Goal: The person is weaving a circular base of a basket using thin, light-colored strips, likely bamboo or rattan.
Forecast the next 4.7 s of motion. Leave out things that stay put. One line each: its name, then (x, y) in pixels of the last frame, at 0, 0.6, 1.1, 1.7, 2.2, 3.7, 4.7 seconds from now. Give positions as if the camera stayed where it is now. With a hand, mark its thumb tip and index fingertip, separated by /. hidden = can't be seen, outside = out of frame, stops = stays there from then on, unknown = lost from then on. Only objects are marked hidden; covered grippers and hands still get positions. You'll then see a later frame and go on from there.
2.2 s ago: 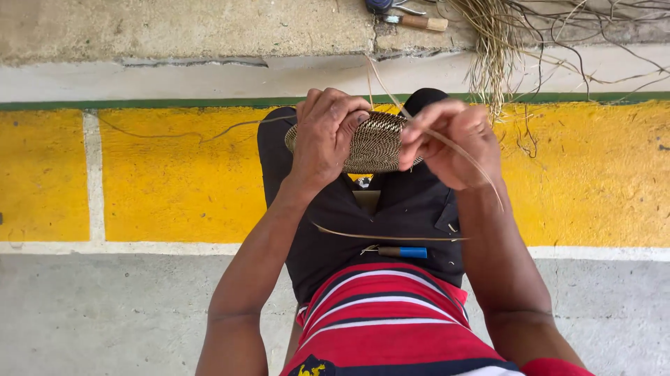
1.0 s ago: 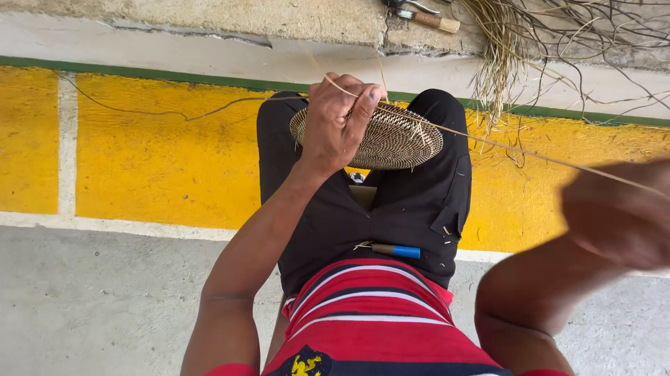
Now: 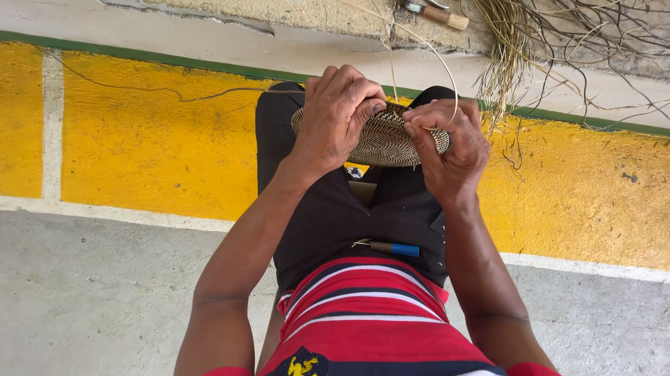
round woven basket base: (374, 136) (376, 137) (381, 137) (387, 135) (391, 144) (380, 126) (381, 131)
blue-handled awl: (394, 249) (394, 249) (394, 249) (425, 179) (413, 189) (422, 153) (416, 163)
thin light-colored weaving strip: (440, 61) (433, 98) (351, 123) (214, 154) (165, 157) (294, 183) (270, 179)
left hand: (384, 108)/(382, 99) (392, 110)/(385, 96) (396, 107)/(383, 99) (399, 141)/(388, 122) (394, 154)/(387, 138) (401, 132)/(383, 110) (399, 142)/(382, 120)
right hand: (403, 122)/(416, 119) (406, 120)/(412, 116) (388, 228)/(391, 214) (417, 185)/(424, 157) (405, 188)/(409, 161) (420, 163)/(412, 129) (413, 169)/(408, 138)

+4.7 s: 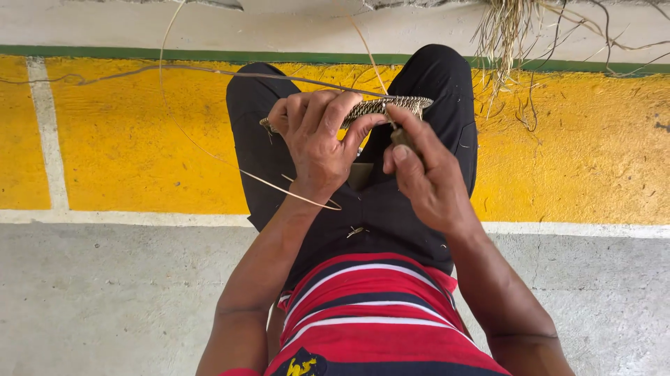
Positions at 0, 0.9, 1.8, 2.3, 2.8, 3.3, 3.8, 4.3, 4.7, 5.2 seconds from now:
blue-handled awl: (403, 140) (396, 135) (395, 140) (393, 141) (391, 136) (390, 135) (406, 145) (397, 139) stops
thin light-colored weaving strip: (246, 173) (246, 179) (244, 173) (246, 183) (244, 168) (248, 168) (250, 107) (253, 110) (264, 100) (273, 100)
right hand: (400, 147)/(393, 113) (395, 143)/(385, 111) (396, 139)/(381, 111) (387, 148)/(384, 112) (387, 144)/(383, 107) (385, 146)/(382, 108) (398, 150)/(394, 111) (397, 149)/(391, 111) stops

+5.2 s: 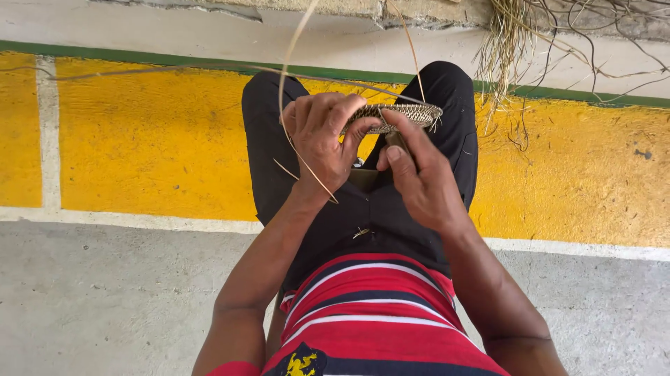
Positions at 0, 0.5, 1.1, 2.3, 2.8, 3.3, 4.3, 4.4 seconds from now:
round woven basket base: (368, 114) (363, 113) (365, 114) (358, 121) (368, 117) (383, 112) (375, 128) (371, 143)
blue-handled awl: (397, 142) (390, 143) (388, 141) (379, 151) (376, 148) (377, 150) (398, 251) (398, 251)
thin light-colored weaving strip: (282, 104) (287, 102) (298, 106) (302, 99) (304, 94) (285, 84) (298, 167) (292, 182)
left hand: (378, 126)/(362, 103) (373, 123)/(358, 101) (370, 126)/(355, 106) (363, 127)/(348, 107) (361, 128)/(348, 106) (357, 119)/(338, 100) (329, 121)/(306, 101) (335, 135)/(306, 108)
right hand: (393, 152)/(385, 119) (389, 154)/(385, 119) (387, 151)/(381, 119) (375, 155)/(371, 117) (372, 157)/(368, 118) (376, 159)/(370, 124) (439, 108)/(447, 91) (419, 129)/(420, 122)

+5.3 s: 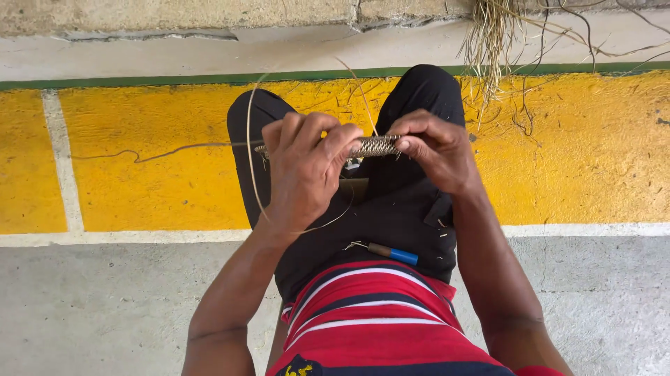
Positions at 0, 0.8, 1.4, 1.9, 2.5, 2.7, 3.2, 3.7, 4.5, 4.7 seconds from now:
round woven basket base: (361, 147) (348, 131) (346, 140) (346, 126) (341, 133) (337, 133) (342, 140) (346, 153) (347, 163) (352, 160)
thin light-colored weaving strip: (250, 151) (430, 62) (407, 190) (570, 188) (484, 127) (432, 82) (398, 57) (371, 111) (347, 208) (382, 197)
left hand: (360, 147)/(359, 133) (361, 99)/(363, 88) (377, 98)/(363, 82) (353, 68)/(354, 64) (354, 80)/(350, 73) (351, 91)/(351, 81) (352, 108)/(348, 100) (355, 154)/(341, 141) (353, 178)/(342, 164) (351, 157)/(346, 146)
right hand: (399, 144)/(397, 135) (513, 25)/(494, 26) (372, 111)/(363, 112) (624, 188)/(605, 186) (512, 165)/(488, 157) (415, 135)/(423, 131) (370, 125)/(380, 125) (367, 159)/(376, 153) (383, 149)/(377, 144) (371, 141)/(362, 136)

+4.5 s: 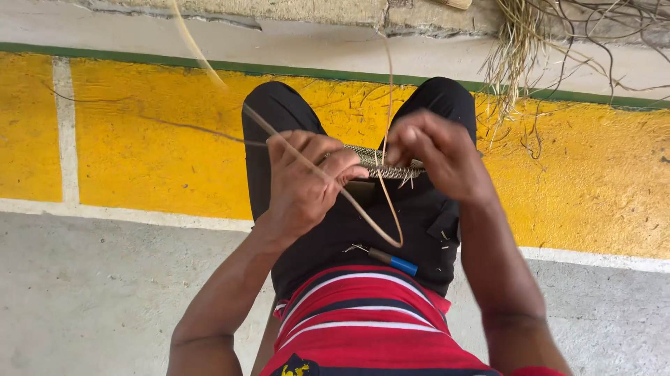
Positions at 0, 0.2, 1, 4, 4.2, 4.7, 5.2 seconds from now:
round woven basket base: (361, 162) (367, 159) (357, 138) (365, 133) (361, 137) (355, 148) (353, 152)
thin light-colored weaving strip: (356, 207) (392, 199) (450, 235) hidden (441, 224) (374, 231) (419, 187)
left hand: (366, 177)/(357, 162) (365, 156)/(362, 145) (364, 117)/(373, 103) (377, 102)/(379, 88) (375, 101)/(376, 94) (366, 95)/(371, 95) (362, 101)/(370, 95)
right hand: (398, 150)/(393, 146) (387, 142)/(378, 136) (426, 13)/(418, 9) unknown

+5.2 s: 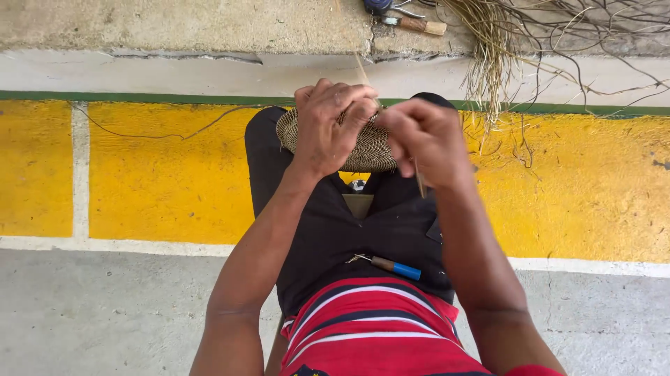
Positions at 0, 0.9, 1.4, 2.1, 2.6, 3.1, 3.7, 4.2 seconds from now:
round woven basket base: (358, 148) (358, 138) (358, 140) (365, 144) (363, 139) (367, 136) (359, 137) (360, 139)
thin light-colored weaving strip: (420, 180) (431, 63) (402, 69) (440, 88) (404, 241) (375, 50) (428, 71) (350, 193)
left hand: (365, 100)/(371, 98) (361, 110)/(373, 96) (361, 115)/(376, 95) (368, 122)/(385, 106) (372, 122)/(383, 107) (377, 120)/(387, 107) (367, 120)/(380, 108) (370, 119)/(381, 110)
right hand: (398, 115)/(391, 119) (384, 126)/(393, 122) (385, 129)/(390, 124) (392, 110)/(385, 109) (401, 19)/(388, 41) outside (372, 3)/(363, 18) (367, 16)/(362, 34)

